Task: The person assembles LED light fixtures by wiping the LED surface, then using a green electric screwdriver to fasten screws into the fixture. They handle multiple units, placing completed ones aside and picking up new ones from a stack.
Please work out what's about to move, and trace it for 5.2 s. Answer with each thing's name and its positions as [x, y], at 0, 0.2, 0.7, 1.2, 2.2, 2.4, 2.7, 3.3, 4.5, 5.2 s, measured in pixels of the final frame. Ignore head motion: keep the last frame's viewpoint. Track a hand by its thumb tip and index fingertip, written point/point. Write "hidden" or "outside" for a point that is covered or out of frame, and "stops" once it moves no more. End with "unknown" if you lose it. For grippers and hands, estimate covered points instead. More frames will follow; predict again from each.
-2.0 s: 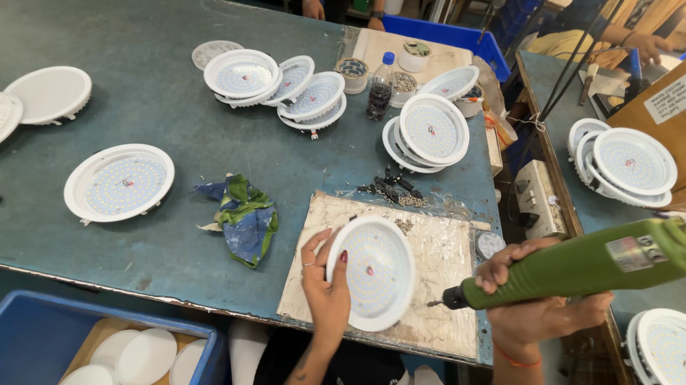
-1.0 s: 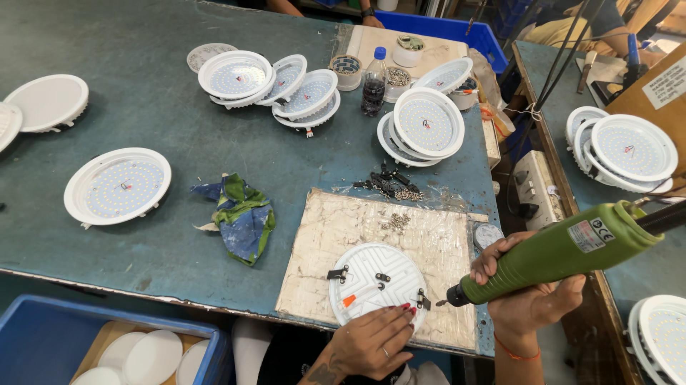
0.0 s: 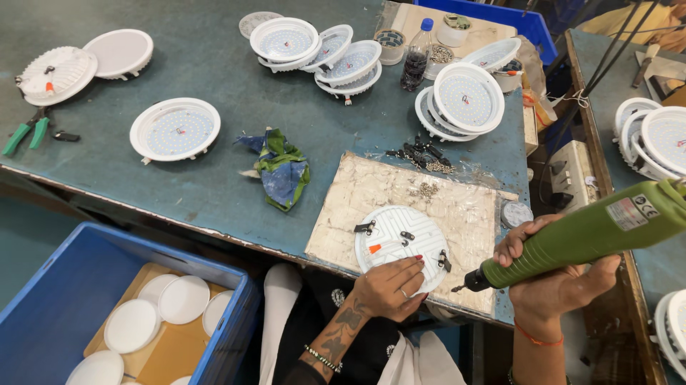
round white LED light fixture: [401, 250] [397, 247] [400, 247] [400, 247] [404, 248] [404, 246] [412, 234] stops
green electric screwdriver: [579, 235] [570, 209] [542, 138] [583, 86] [583, 86] [594, 93] [561, 90] [497, 127] [472, 135] [472, 136]
small black plastic cable clamp: [407, 235] [407, 235] [407, 235] [407, 235] [411, 251] [410, 251] [415, 237] stops
left hand: [422, 290]/[420, 276] [417, 285]/[418, 273] [361, 265]/[358, 255] [400, 300]/[353, 254] [425, 307]/[381, 221] [419, 288]/[385, 213] [410, 272]/[405, 205] [412, 245]/[408, 235] stops
right hand: [620, 264]/[537, 243] [623, 266]/[535, 241] [642, 244]/[583, 206] [497, 212]/[479, 201] [628, 194]/[651, 178] outside/[623, 147] outside/[605, 164] [584, 231]/[505, 196] [539, 233]/[494, 195] [546, 231]/[490, 193]

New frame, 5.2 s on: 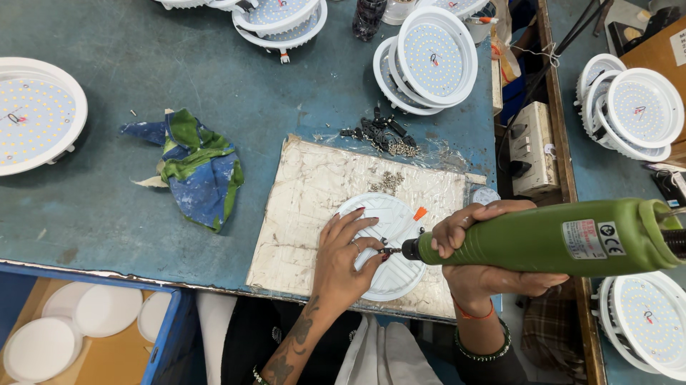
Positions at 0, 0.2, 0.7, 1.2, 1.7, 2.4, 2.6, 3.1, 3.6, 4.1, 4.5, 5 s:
green electric screwdriver: [541, 240] [534, 236] [567, 232] [549, 241] [526, 235] [627, 243] [627, 240] [626, 242] [633, 242] [635, 244] [637, 242] [655, 246]
small black plastic cable clamp: [385, 250] [385, 251] [384, 247] [384, 248] [383, 249] [376, 235] [374, 237] [374, 240] [349, 227] [358, 219] [363, 230] hidden
left hand: [380, 256]/[378, 253] [382, 257]/[378, 252] [378, 251]/[378, 247] [382, 255]/[381, 247] [383, 255]/[381, 248] [371, 240]/[370, 238] [366, 242]/[366, 238] [367, 245]/[368, 243] [342, 236]/[341, 231] [349, 236]/[355, 221] [351, 239]/[353, 226] [348, 173]/[350, 163]
right hand: [569, 292]/[485, 214] [559, 286]/[477, 215] [585, 279]/[499, 205] [569, 288]/[480, 211] [550, 276]/[465, 213] [677, 292]/[577, 209] [665, 284]/[562, 208] [660, 283]/[552, 209] [665, 279]/[557, 209] [668, 283]/[555, 212] [669, 285]/[556, 211] [665, 292]/[555, 215]

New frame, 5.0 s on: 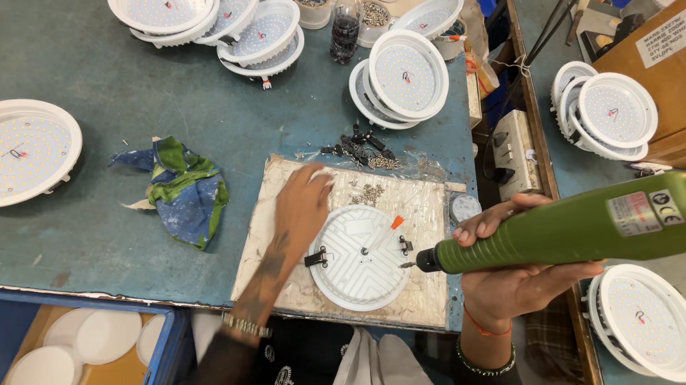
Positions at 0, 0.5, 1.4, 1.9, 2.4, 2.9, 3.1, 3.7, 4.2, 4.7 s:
green electric screwdriver: [563, 232] [578, 233] [582, 208] [555, 157] stops
small black plastic cable clamp: hidden hidden [329, 157] [351, 239] [358, 243] [356, 238] [361, 245] [367, 256] stops
left hand: [327, 189]/[329, 179] [357, 157]/[357, 153] [319, 161]/[326, 147] [344, 241]/[348, 232] [353, 245]/[355, 238] [347, 244]/[352, 235] [351, 249]/[358, 241] [358, 259]/[366, 252] [363, 259]/[367, 254] [356, 263]/[366, 253]
right hand: [614, 281]/[513, 215] [610, 283]/[513, 216] [564, 267]/[601, 221] [394, 238]/[396, 210] [387, 245]/[394, 237] [372, 289]/[366, 276] [364, 315]/[364, 279] [372, 301]/[366, 279] [377, 281]/[373, 269] [378, 262]/[375, 252]

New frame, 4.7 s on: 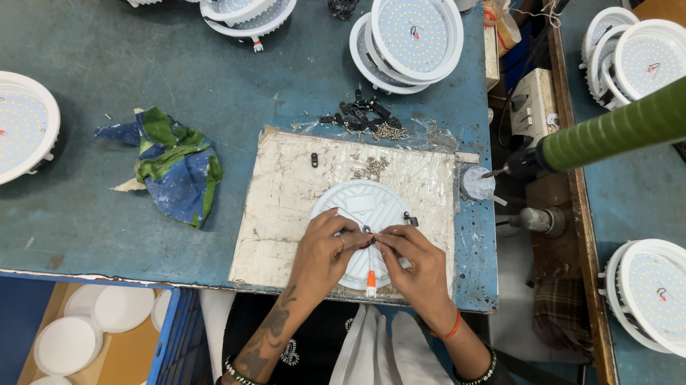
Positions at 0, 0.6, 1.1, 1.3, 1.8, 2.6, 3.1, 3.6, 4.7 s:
green electric screwdriver: [616, 130] [616, 130] [616, 130] [628, 141] hidden [422, 219] [432, 226] [430, 237] [541, 196]
left hand: [359, 245]/[369, 235] [361, 241]/[367, 237] [359, 246]/[368, 239] [357, 247]/[368, 239] [361, 246]/[368, 238] [358, 248]/[366, 238] [358, 246]/[367, 237] [361, 246]/[367, 238] [352, 156]/[347, 157]
right hand: [381, 244]/[379, 234] [381, 243]/[377, 233] [567, 194]/[564, 184] [655, 151]/[613, 142] [684, 230]/[545, 188] [546, 251]/[454, 203] [503, 266]/[434, 215] [488, 267]/[422, 217] [620, 250]/[513, 206]

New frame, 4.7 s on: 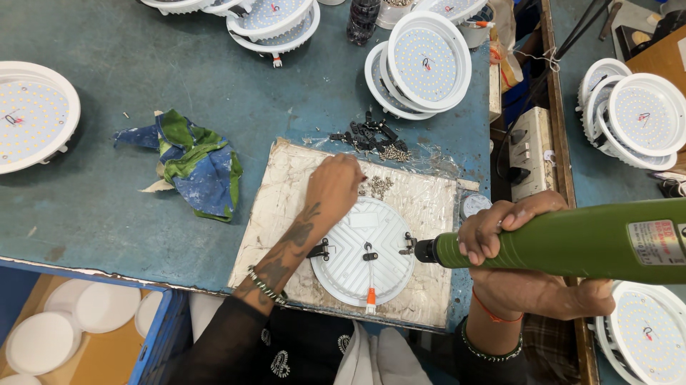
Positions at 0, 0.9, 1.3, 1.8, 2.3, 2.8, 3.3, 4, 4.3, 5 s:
round white LED light fixture: [362, 251] [362, 251] [362, 251] [367, 255] [367, 254] [362, 255] [358, 251] [355, 253] [356, 253] [368, 271]
green electric screwdriver: [573, 244] [581, 277] [579, 278] [562, 268] [525, 263] [492, 262] [474, 245] [425, 244] [450, 240] [613, 241]
left hand: [359, 174]/[353, 174] [358, 243]/[360, 263] [363, 245]/[365, 267] [343, 245]/[344, 241] [344, 258]/[350, 249] [338, 256]/[347, 248] [338, 257]/[347, 249] [336, 257]/[345, 249] [336, 261]/[345, 251] [362, 319]/[365, 272]
right hand: [621, 288]/[517, 237] [671, 335]/[539, 258] [663, 329]/[526, 257] [586, 301]/[488, 242] [540, 289]/[460, 237] [509, 285]/[439, 240] [513, 282]/[431, 234] [465, 261]/[403, 225] [488, 258]/[417, 227] [648, 274]/[556, 234]

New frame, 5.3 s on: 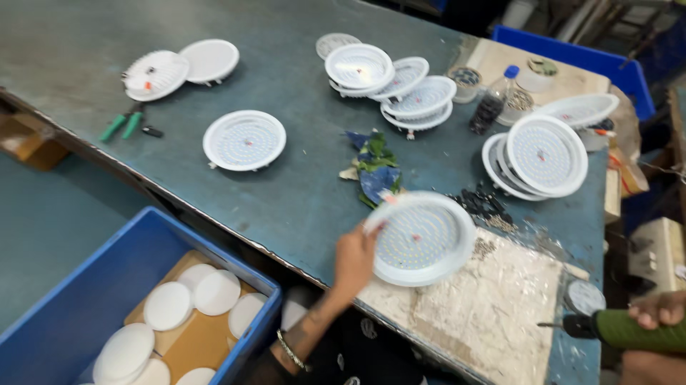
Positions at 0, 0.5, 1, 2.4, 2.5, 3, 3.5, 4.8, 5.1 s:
round white LED light fixture: [419, 237] [256, 126] [265, 129] [265, 129] [265, 129] [265, 129] [265, 129] hidden hidden
green electric screwdriver: [643, 329] hidden hidden outside stops
round white LED light fixture: [547, 155] [547, 155] [547, 155] [561, 139] [552, 138] [481, 246] [470, 301] stops
left hand: [375, 235]/[376, 226] [231, 142]/[249, 143] [237, 134]/[229, 152] [531, 122]/[525, 125] [517, 117]/[513, 123] [447, 268]/[450, 258] [438, 344]/[443, 317] [429, 271]/[444, 249] [432, 268]/[443, 249]

